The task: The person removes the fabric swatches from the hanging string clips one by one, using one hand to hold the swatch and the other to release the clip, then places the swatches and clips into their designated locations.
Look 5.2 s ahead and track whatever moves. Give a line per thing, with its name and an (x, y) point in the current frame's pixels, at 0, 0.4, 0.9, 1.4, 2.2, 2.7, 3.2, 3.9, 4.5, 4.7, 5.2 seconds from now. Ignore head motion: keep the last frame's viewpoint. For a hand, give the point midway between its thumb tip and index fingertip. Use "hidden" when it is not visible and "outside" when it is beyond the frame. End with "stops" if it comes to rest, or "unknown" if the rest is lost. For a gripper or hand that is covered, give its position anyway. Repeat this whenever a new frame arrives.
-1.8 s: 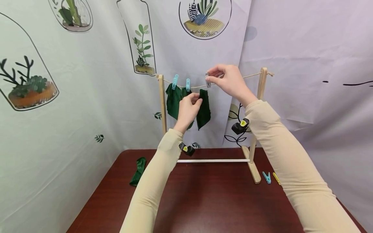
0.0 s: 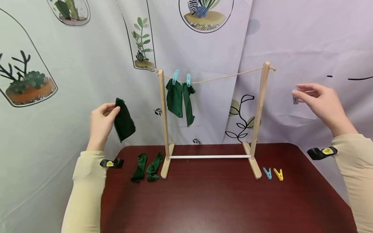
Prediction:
dark green fabric swatch: (124, 121) (118, 135) (121, 148) (128, 154) (132, 159) (132, 160) (133, 161) (133, 162) (132, 164) (132, 163) (124, 172)
gray clothespin: (295, 96) (300, 114) (303, 133) (301, 151) (297, 169) (294, 173) (293, 175) stops
left hand: (114, 105) (107, 123) (109, 140) (115, 153) (120, 159) (121, 160) (124, 162) (122, 165) (123, 165) (123, 164) (123, 159)
right hand: (295, 89) (300, 108) (302, 130) (301, 148) (296, 164) (295, 170) (292, 173) (292, 172) (291, 172) (291, 172) (294, 165)

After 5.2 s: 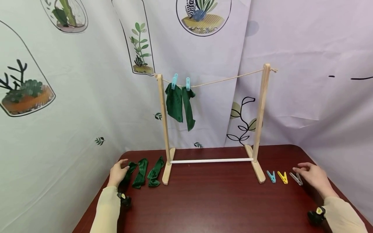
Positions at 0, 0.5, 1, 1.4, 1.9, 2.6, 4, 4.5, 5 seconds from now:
left hand: (123, 165) (133, 155) (144, 150) (150, 143) (158, 138) (166, 126) (179, 104) (182, 100) (182, 94)
right hand: (298, 168) (295, 158) (280, 149) (268, 142) (258, 138) (235, 114) (201, 75) (190, 76) (184, 81)

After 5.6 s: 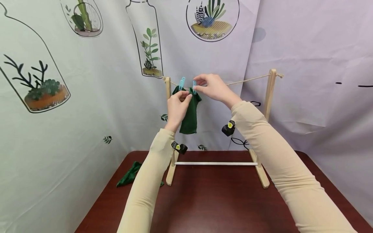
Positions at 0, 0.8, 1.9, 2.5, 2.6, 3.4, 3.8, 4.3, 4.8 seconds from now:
long green fabric swatch: (190, 113) (191, 113) (190, 114) (190, 115) (190, 116) (191, 116) (190, 116) (190, 118) (188, 121)
light blue clothespin: (195, 87) (195, 89) (197, 71) (197, 72) (200, 73) (253, 62) (282, 71) (301, 89) (308, 115)
left hand: (188, 92) (188, 92) (188, 94) (188, 95) (188, 95) (188, 96) (188, 96) (189, 98) (186, 101)
right hand: (191, 83) (192, 83) (195, 62) (195, 67) (198, 67) (254, 54) (285, 61) (304, 77) (310, 106)

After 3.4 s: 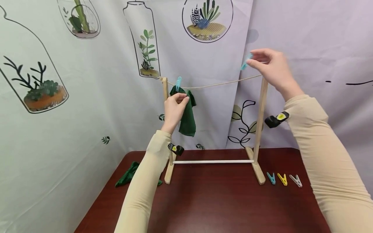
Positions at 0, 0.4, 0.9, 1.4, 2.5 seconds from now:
long green fabric swatch: (188, 115) (187, 115) (187, 117) (185, 119) (181, 130)
light blue clothespin: (247, 62) (274, 71) (292, 88) (300, 112) (312, 155)
left hand: (185, 96) (185, 96) (185, 98) (183, 101) (177, 110)
right hand: (247, 54) (277, 61) (295, 76) (301, 104) (313, 149)

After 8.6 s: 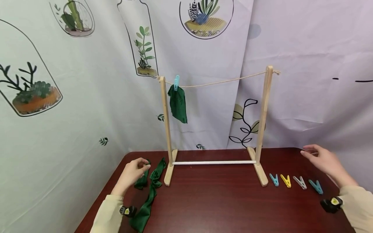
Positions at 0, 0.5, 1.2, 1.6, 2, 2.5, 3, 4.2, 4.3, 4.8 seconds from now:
left hand: (145, 167) (149, 148) (158, 119) (161, 104) (164, 97) (167, 93) (170, 91) stops
right hand: (304, 151) (295, 134) (271, 108) (247, 92) (226, 83) (208, 72) (192, 72) (173, 77) stops

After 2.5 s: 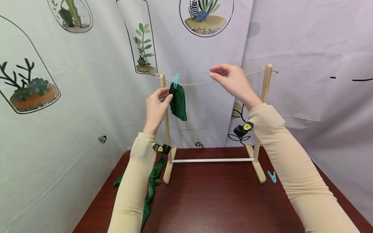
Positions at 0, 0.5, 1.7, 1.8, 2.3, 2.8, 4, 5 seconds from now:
green fabric swatch: (178, 102) (178, 102) (181, 102) (181, 103) (181, 103) (178, 104) (176, 102) (166, 103)
light blue clothespin: (176, 80) (176, 80) (176, 80) (176, 80) (176, 81) (175, 82) (178, 78) (194, 78)
left hand: (167, 91) (169, 90) (171, 88) (172, 88) (172, 89) (169, 89) (167, 88) (158, 88)
right hand: (209, 70) (192, 71) (173, 75) (172, 75) (172, 73) (173, 72) (175, 69) (193, 68)

